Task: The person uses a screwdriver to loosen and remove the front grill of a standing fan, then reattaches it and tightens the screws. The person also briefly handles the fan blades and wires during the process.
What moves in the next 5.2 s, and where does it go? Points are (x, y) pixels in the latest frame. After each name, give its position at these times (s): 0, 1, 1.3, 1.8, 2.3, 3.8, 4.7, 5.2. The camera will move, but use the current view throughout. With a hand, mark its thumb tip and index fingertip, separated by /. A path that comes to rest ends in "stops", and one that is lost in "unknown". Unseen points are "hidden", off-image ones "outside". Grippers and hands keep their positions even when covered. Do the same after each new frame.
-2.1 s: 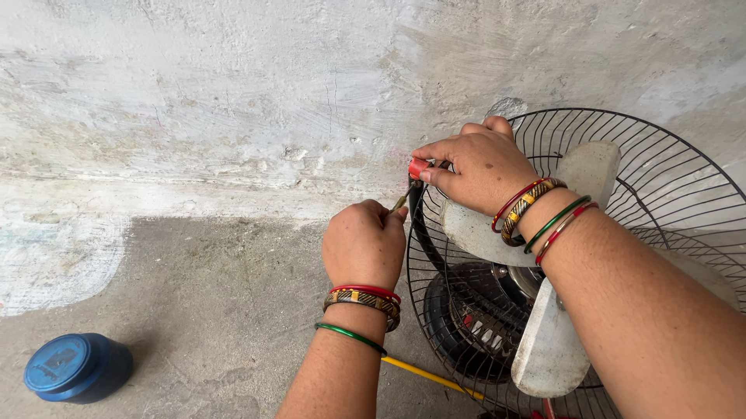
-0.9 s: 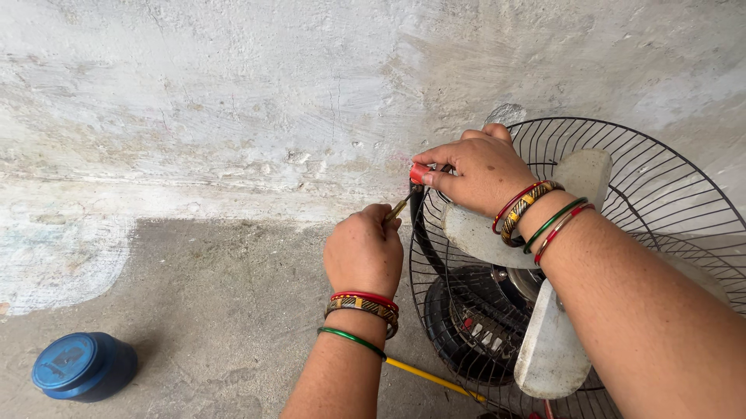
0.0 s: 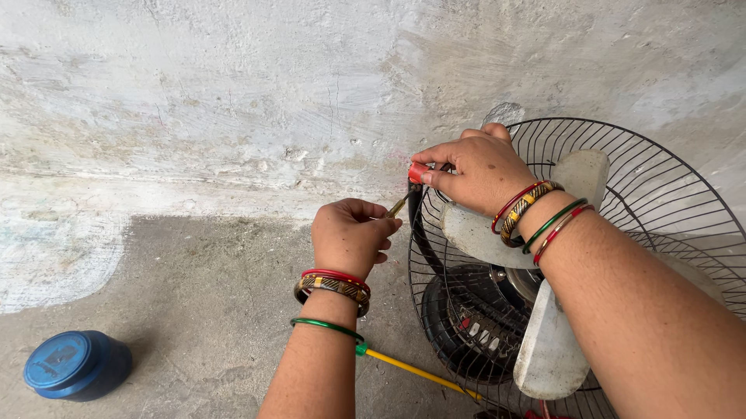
left hand: (396, 222)/(384, 219) (406, 232)/(398, 219) (393, 223)/(385, 219) (401, 217)/(400, 224) (411, 218)/(402, 216) (398, 212)/(409, 218) (404, 201)/(398, 210) (392, 206)/(398, 212)

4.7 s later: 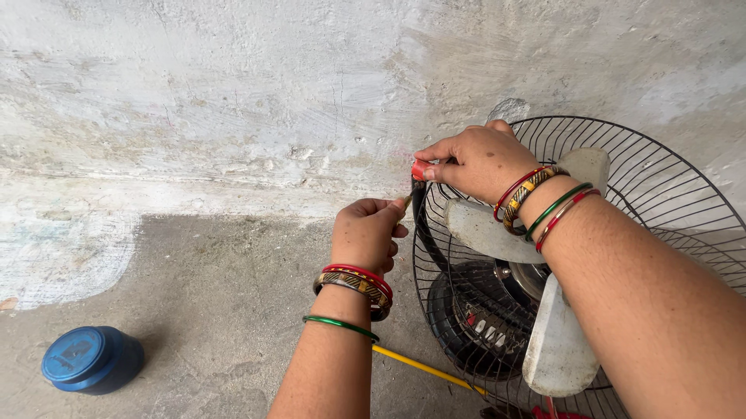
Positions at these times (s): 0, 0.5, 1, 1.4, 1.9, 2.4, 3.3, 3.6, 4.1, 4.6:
black fan with wire grill and white blades: (577, 272) (576, 274) (577, 275) (576, 274) (576, 273) (570, 271) (566, 263) (576, 246) (582, 248) (582, 244)
left hand: (406, 199)/(401, 208) (395, 205)/(401, 211) (404, 213)/(393, 216) (408, 218)/(396, 208) (405, 211)/(406, 214) (409, 221)/(397, 217) (406, 213)/(394, 218) (404, 209)/(395, 213) (405, 205)/(404, 206) (402, 201)/(403, 216)
right hand: (427, 173)/(419, 165) (429, 173)/(421, 164) (428, 173)/(421, 164) (426, 172)/(420, 163) (427, 171)/(421, 163) (428, 175)/(422, 164) (427, 197)/(459, 172) (422, 198)/(446, 175) (436, 192)/(453, 176) (439, 173)/(444, 169)

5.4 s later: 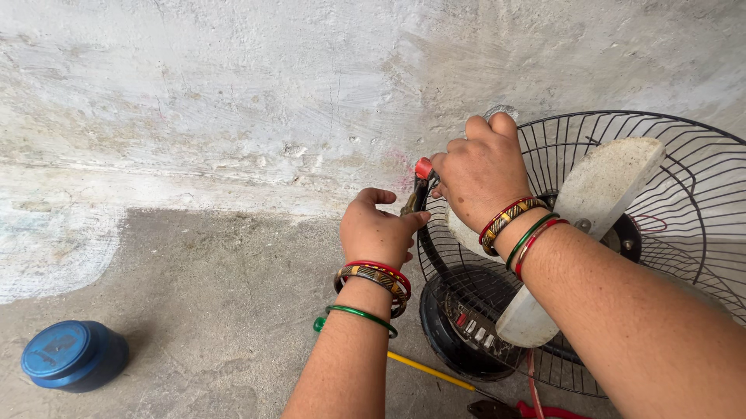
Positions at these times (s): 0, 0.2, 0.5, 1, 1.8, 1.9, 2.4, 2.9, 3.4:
left hand: (420, 211)/(396, 205) (413, 207)/(403, 212) (420, 216)/(399, 208) (419, 213)/(406, 213) (406, 208)/(395, 207) (410, 217)/(402, 213) (417, 218)/(413, 219) stops

